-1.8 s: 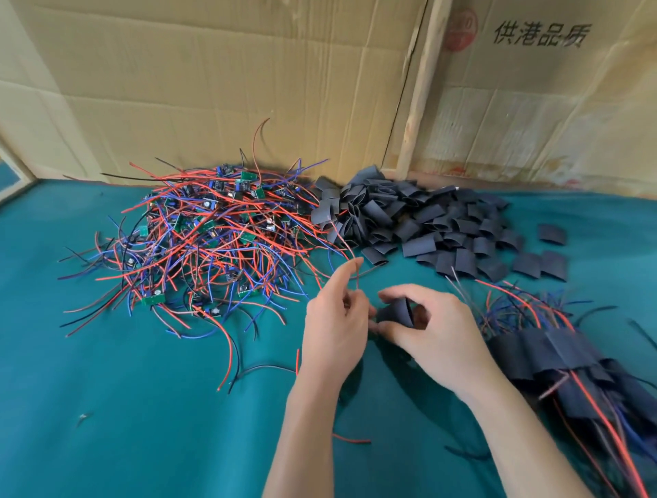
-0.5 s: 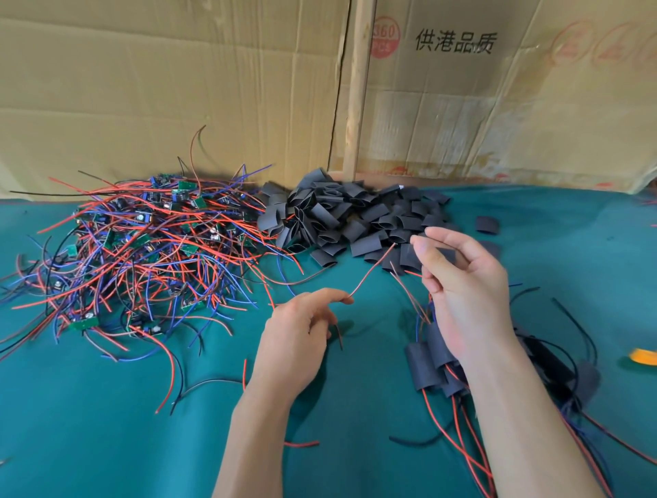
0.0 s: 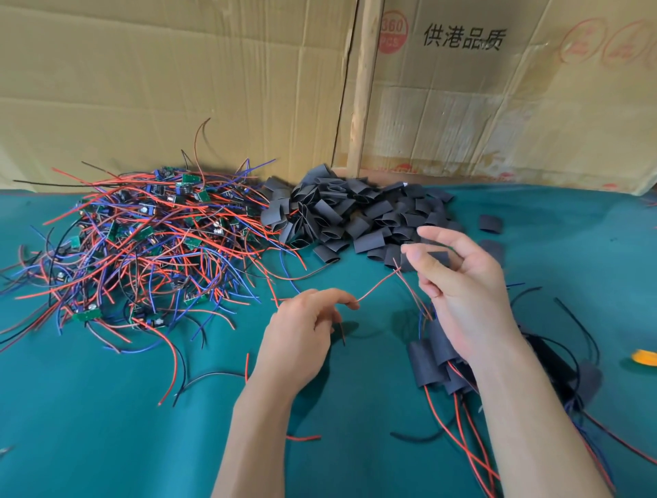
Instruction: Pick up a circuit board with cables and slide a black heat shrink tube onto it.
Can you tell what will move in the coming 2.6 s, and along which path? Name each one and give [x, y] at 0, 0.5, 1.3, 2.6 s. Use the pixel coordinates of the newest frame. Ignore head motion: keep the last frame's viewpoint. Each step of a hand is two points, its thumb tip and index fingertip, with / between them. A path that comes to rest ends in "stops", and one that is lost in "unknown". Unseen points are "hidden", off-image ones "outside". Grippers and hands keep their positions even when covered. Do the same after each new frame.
circuit board with cables: [335, 327] [333, 326] [346, 313] [336, 296]
black heat shrink tube: [423, 260] [386, 282] [368, 292] [359, 281]
left hand: [320, 318]/[359, 303] [335, 304]/[351, 297] [335, 315]/[345, 285] [335, 290]/[330, 292]
right hand: [413, 251]/[419, 233] [372, 283]/[395, 240] [353, 316]/[359, 276] [354, 286]/[345, 267]

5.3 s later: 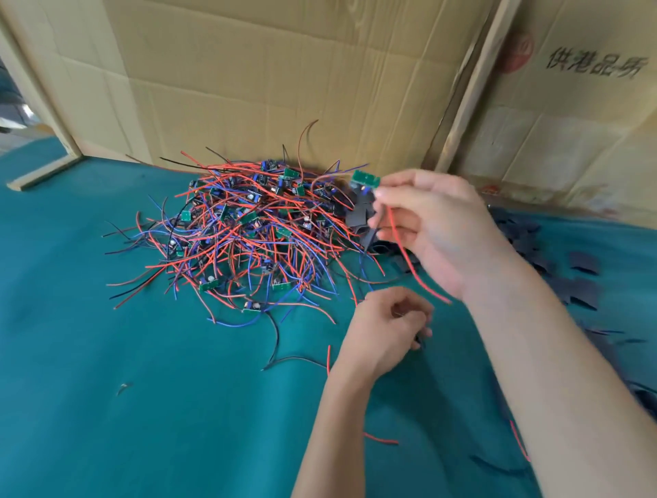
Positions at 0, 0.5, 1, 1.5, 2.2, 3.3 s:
circuit board with cables: [364, 182] [395, 297] [386, 299] [398, 313] [399, 329] [435, 315]
black heat shrink tube: hidden hidden hidden [437, 303] [464, 276] [470, 298]
left hand: [412, 318]/[429, 316] [391, 281]/[402, 281] [381, 289]/[399, 285] [401, 288]/[412, 299] [405, 303]/[419, 308] [446, 321]/[446, 305]
right hand: [371, 197]/[378, 189] [407, 308]/[404, 307] [428, 246]/[423, 241] [435, 310]/[430, 300] [451, 286]/[463, 266] [468, 306]/[466, 289]

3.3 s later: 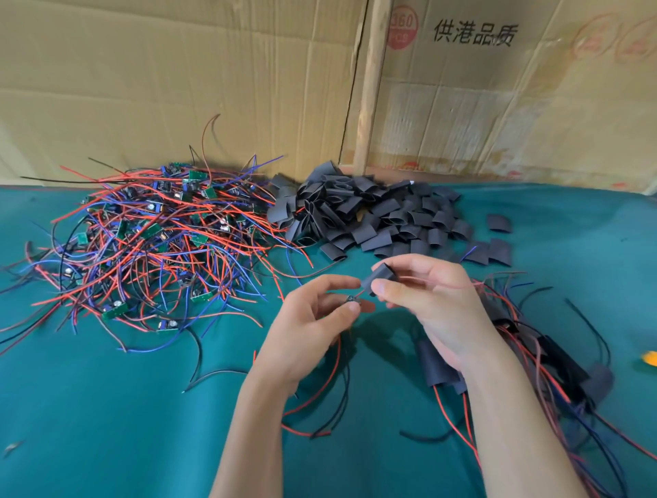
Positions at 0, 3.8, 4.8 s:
circuit board with cables: hidden [319, 291] [308, 298]
left hand: [361, 304]/[362, 288] [323, 282]/[324, 272] [333, 286]/[330, 284]
right hand: [377, 287]/[373, 270] [341, 267]/[317, 251] [319, 254]/[329, 244]

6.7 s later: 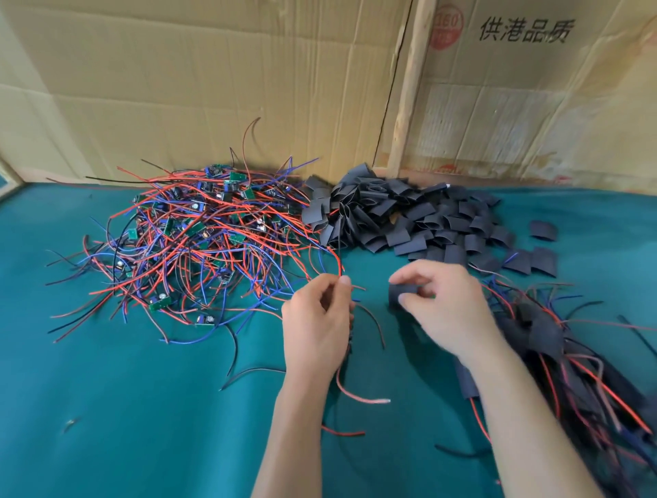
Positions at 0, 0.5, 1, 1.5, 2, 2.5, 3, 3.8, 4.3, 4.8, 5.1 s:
circuit board with cables: [348, 339] [351, 336] [349, 345] [354, 346] [359, 347] [362, 347] [363, 346] [382, 337] [379, 295] [393, 303] [394, 300]
black heat shrink tube: [401, 295] [403, 304] [405, 262] [382, 239] [396, 233] [405, 236] [407, 249] [390, 279] [410, 256] [405, 280] [404, 279]
left hand: [343, 277]/[350, 298] [350, 275]/[355, 293] [355, 281]/[361, 291] [356, 284]/[361, 292] [365, 288]/[371, 292] [367, 292]/[370, 292] [368, 293]/[375, 285] [386, 311]/[374, 284] [384, 308]/[391, 281] [382, 310]/[385, 278] [388, 306]/[387, 277]
right hand: [407, 299]/[391, 285] [388, 310]/[394, 297] [400, 264]/[404, 249] [383, 246]/[394, 244] [397, 241]/[415, 239] [406, 240]/[426, 241] [409, 254]/[425, 246] [393, 279]/[401, 264] [413, 260]/[426, 241] [413, 283]/[410, 261] [411, 282]/[406, 261]

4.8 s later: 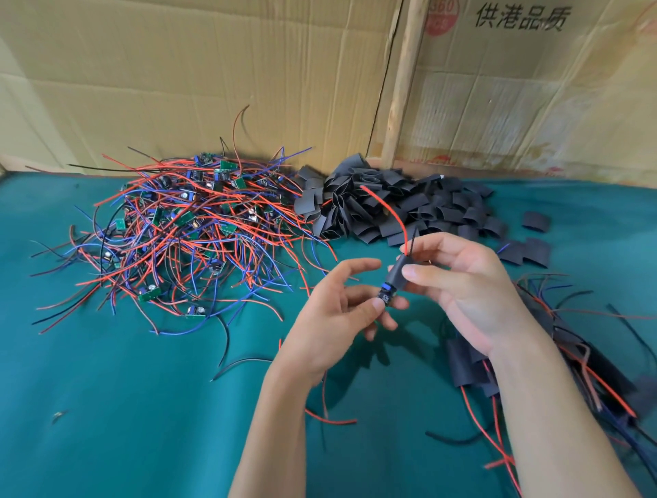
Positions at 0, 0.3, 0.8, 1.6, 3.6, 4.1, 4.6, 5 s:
black heat shrink tube: [398, 271] [398, 270] [399, 269] [380, 281] hidden hidden hidden hidden
circuit board with cables: [195, 310] [195, 310] [195, 310] [195, 310] [259, 259] [360, 282] [352, 300] [351, 303]
right hand: [406, 273]/[404, 252] [405, 272]/[399, 252] [412, 270]/[404, 251] [389, 281]/[383, 263] [258, 268]/[263, 263] [379, 285]/[346, 270] [362, 243]/[374, 230] [360, 225]/[368, 226]

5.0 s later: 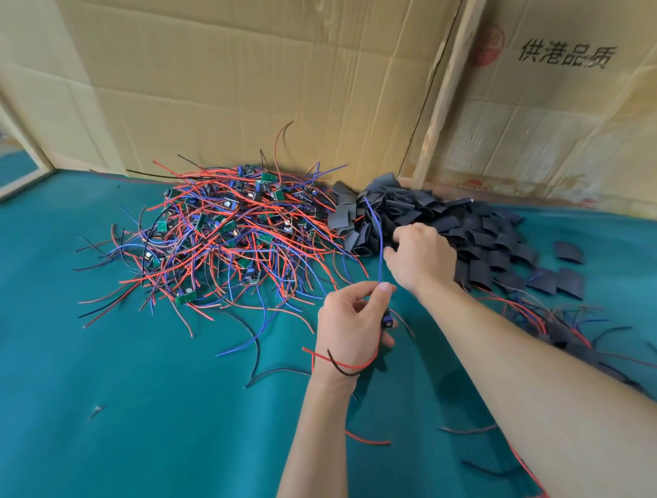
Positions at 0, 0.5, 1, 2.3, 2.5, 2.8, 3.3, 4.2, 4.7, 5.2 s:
circuit board with cables: [387, 320] [381, 321] [382, 331] [382, 329] [382, 335] [388, 335] [390, 337] [389, 333] [405, 304] [404, 305]
black heat shrink tube: hidden [420, 266] [394, 301] [401, 296] [438, 276] [511, 238] [465, 256] [422, 277] [427, 282] [424, 287]
left hand: [384, 284]/[395, 296] [378, 282]/[393, 293] [380, 290]/[389, 295] [382, 293]/[396, 298] [386, 292]/[399, 294] [393, 301]/[411, 303] [398, 302]/[413, 303] [396, 296]/[407, 301] [398, 310]/[399, 300] [400, 302]/[395, 298]
right hand: [392, 242]/[399, 244] [432, 267]/[440, 278] [391, 326]/[403, 317] [390, 298]/[406, 298] [435, 279]/[451, 266] [510, 243]/[521, 228] [464, 259]/[481, 243] [420, 282]/[433, 262] [428, 289]/[431, 268] [428, 294]/[419, 267]

